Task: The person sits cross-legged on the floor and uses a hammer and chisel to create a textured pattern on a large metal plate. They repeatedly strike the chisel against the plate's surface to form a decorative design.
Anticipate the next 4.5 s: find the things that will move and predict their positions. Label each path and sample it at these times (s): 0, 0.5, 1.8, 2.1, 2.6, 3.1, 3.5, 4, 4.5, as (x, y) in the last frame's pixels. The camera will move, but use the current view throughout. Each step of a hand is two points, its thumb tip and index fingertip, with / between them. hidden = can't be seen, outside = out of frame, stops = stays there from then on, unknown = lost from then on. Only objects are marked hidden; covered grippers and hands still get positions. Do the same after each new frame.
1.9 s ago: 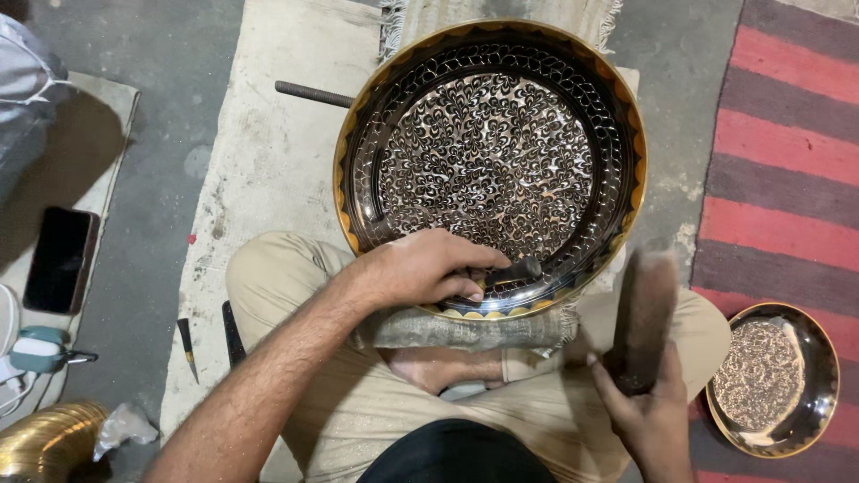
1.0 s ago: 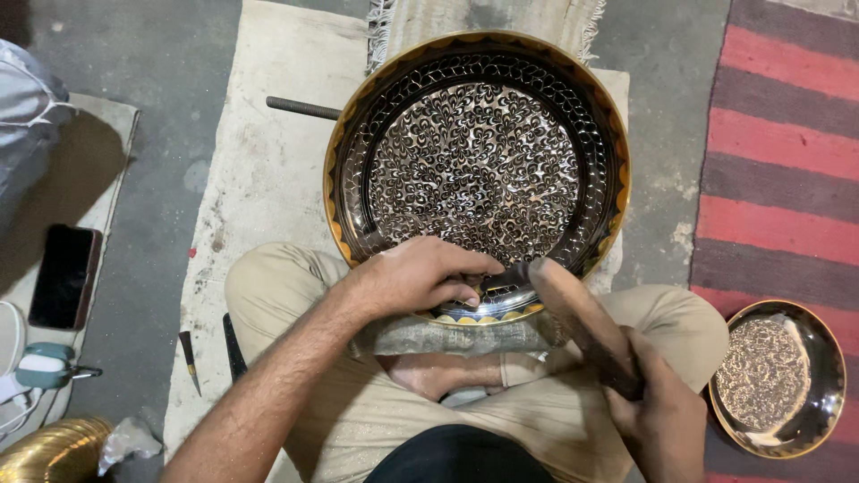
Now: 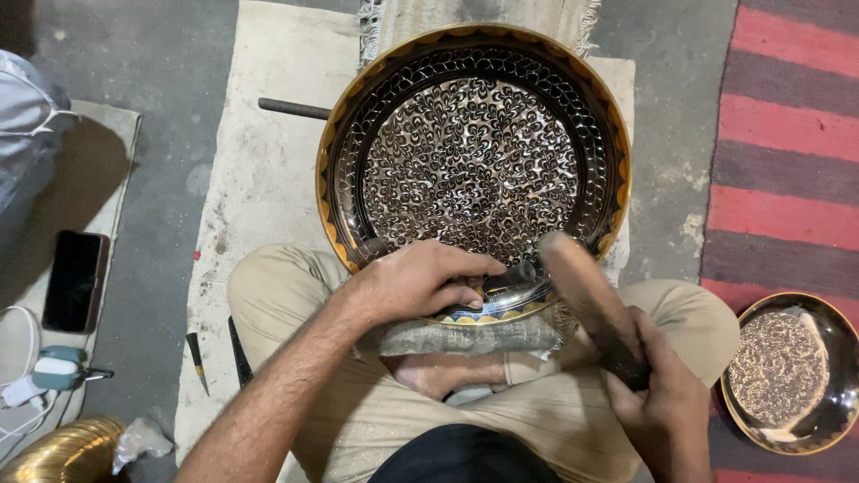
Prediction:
wooden mallet stick: (607, 326) (596, 333) (615, 344) (685, 332) (641, 324) (632, 340) (652, 348) (612, 342) (612, 338)
right hand: (604, 372)/(634, 316) (601, 375)/(622, 324) (620, 379)/(644, 328) (637, 362)/(697, 334) (604, 358)/(635, 320) (600, 374)/(635, 329) (607, 366)/(643, 344) (628, 388)/(647, 337) (616, 380)/(643, 334)

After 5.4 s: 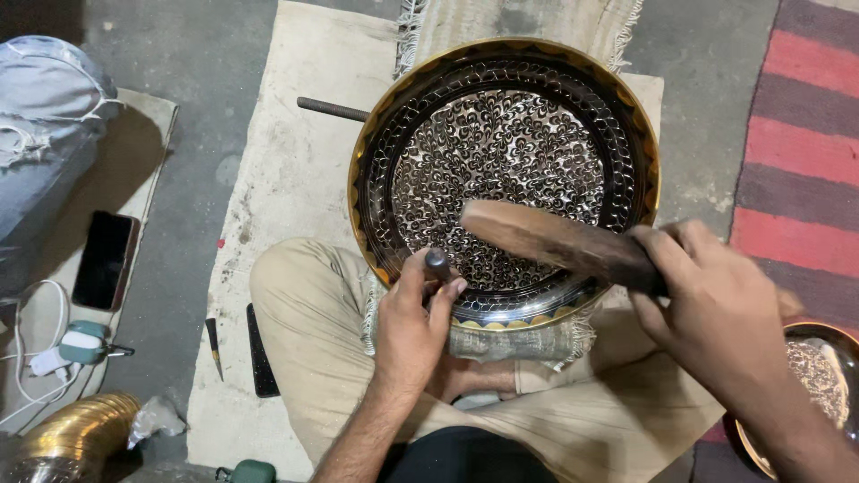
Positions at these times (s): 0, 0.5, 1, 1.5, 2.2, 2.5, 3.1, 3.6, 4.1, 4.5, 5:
wooden mallet stick: (611, 256) (620, 223) (609, 237) (591, 231) (616, 225) (609, 220) (637, 209) (619, 223) (618, 232) (619, 228) (625, 228)
left hand: (456, 283)/(433, 250) (456, 281)/(432, 255) (453, 286)/(434, 260) (452, 286)/(435, 255) (448, 285)/(439, 248) (449, 286)/(433, 261) (462, 288)/(438, 261) (456, 289)/(433, 261) (459, 289)/(441, 272) (459, 289)/(435, 254) (459, 289)/(442, 253)
right hand: (637, 290)/(634, 235) (649, 238)/(587, 173) (638, 260)/(583, 196) (619, 265)/(586, 174) (642, 255)/(604, 175) (642, 259)/(599, 166) (669, 217)/(609, 172) (653, 245)/(582, 185) (650, 249)/(581, 194) (657, 251)/(593, 190) (680, 242)/(611, 179)

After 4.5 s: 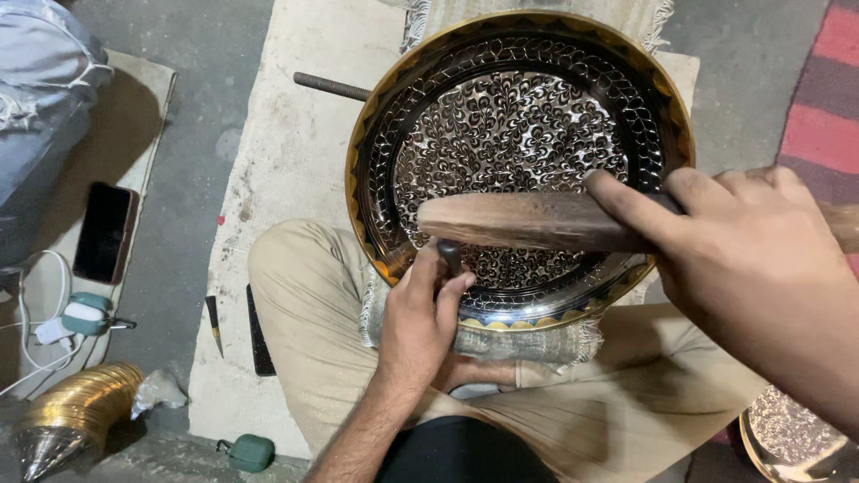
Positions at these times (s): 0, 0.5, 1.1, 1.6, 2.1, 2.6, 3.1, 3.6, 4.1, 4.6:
wooden mallet stick: (638, 223) (644, 224) (648, 239) (626, 361) (669, 347) (641, 349) (622, 350) (616, 353) (627, 355) (711, 359)
dark metal chisel: (448, 256) (452, 259) (421, 250) (529, 283) (535, 274) (534, 275) (532, 277) (530, 278) (532, 281) (529, 271)
left hand: (463, 277)/(441, 240) (464, 278)/(448, 239) (454, 260)/(432, 232) (492, 304)/(527, 274) (499, 297)/(532, 263) (499, 299)/(532, 266) (500, 300)/(533, 269) (500, 296)/(532, 269) (495, 298)/(527, 271) (497, 295)/(524, 262)
right hand: (676, 250)/(612, 180) (703, 242)/(634, 170) (706, 283)/(673, 205) (590, 404)/(628, 365) (607, 375)/(649, 339) (598, 378)/(646, 343) (601, 386)/(646, 351) (616, 397)/(653, 350) (607, 395)/(651, 352) (621, 370)/(663, 342)

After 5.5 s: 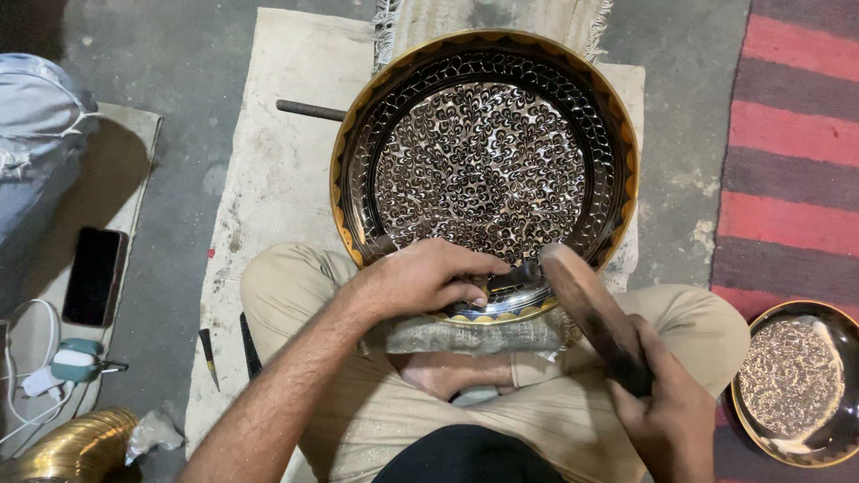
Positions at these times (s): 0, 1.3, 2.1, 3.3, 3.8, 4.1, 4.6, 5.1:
wooden mallet stick: (608, 333) (681, 325) (610, 330) (629, 308) (633, 186) (600, 232) (608, 247) (628, 230)
dark metal chisel: (513, 276) (510, 272) (511, 276) (465, 240) (474, 242) (474, 241) (475, 247) (481, 244)
left hand: (485, 299)/(511, 270) (489, 297)/(509, 262) (490, 296)/(512, 267) (474, 277)/(461, 241) (477, 276)/(464, 237) (478, 279)/(466, 239) stops
right hand: (608, 376)/(645, 321) (614, 360)/(653, 320) (612, 369)/(651, 317) (616, 349)/(652, 286) (620, 269)/(630, 188) (616, 271)/(611, 187) (629, 280)/(616, 203) (634, 292)/(635, 215)

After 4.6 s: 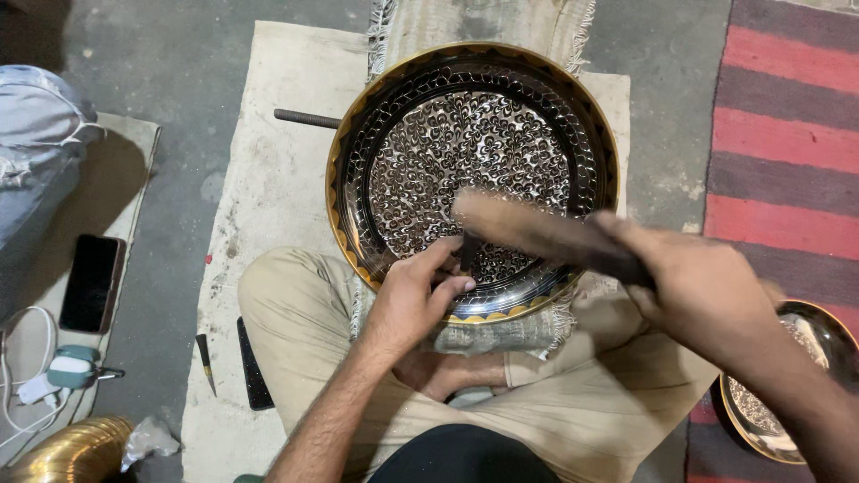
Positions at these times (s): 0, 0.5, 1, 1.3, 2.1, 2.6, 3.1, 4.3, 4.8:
wooden mallet stick: (597, 250) (616, 233) (619, 253) (650, 215) (631, 189) (578, 200) (571, 205) (608, 181) (631, 294)
dark metal chisel: (468, 251) (474, 248) (476, 251) (473, 249) (440, 255) (438, 256) (439, 257) (437, 258) (453, 251)
left hand: (470, 281)/(460, 240) (473, 283)/(463, 239) (473, 283)/(466, 241) (472, 280)/(464, 237) (464, 280)/(439, 248) (462, 278)/(436, 259) (463, 282)/(438, 253) (460, 280)/(434, 252) (474, 287)/(458, 258)
right hand: (619, 281)/(605, 207) (623, 293)/(623, 218) (630, 294)/(637, 222) (636, 275)/(649, 206) (661, 202)/(609, 166) (616, 220)/(564, 162) (611, 238)/(569, 163) (619, 232)/(612, 145) (649, 344)/(662, 267)

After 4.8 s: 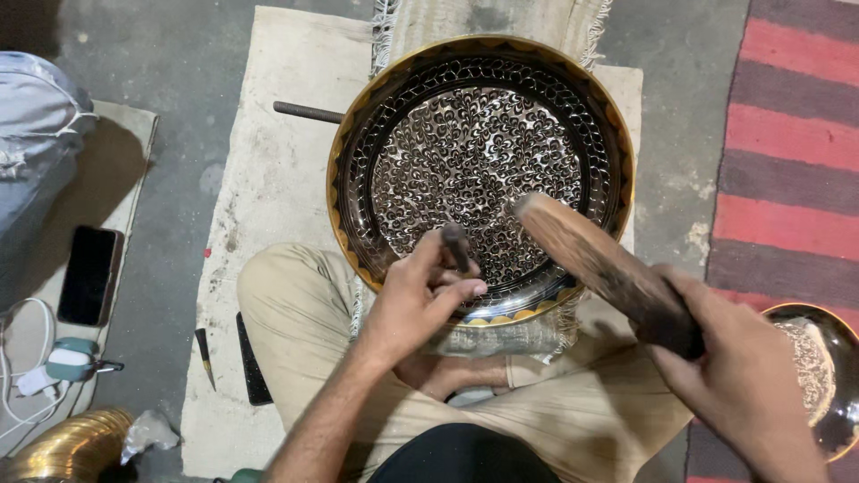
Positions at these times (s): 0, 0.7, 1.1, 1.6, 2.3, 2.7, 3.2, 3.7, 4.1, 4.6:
wooden mallet stick: (638, 295) (625, 297) (618, 306) (614, 319) (660, 320) (627, 316) (582, 249) (612, 230) (604, 200) (580, 218)
dark metal chisel: (456, 248) (518, 263) (517, 264) (515, 269) (521, 267) (511, 260) (391, 254) (420, 251) (416, 254) (417, 259)
left hand: (477, 286)/(462, 255) (498, 294)/(516, 251) (496, 296)/(516, 250) (495, 298)/(516, 256) (501, 296)/(519, 257) (497, 289)/(512, 251) (426, 285)/(408, 250) (440, 271)/(414, 236) (439, 270)/(407, 236) (435, 271)/(407, 241)
right hand: (654, 346)/(670, 268) (619, 335)/(650, 288) (622, 351)/(654, 294) (625, 357)/(651, 306) (638, 356)/(673, 307) (637, 363)/(662, 305) (563, 295)/(594, 247) (636, 260)/(599, 197) (599, 227)/(566, 146) (600, 238)/(544, 171)

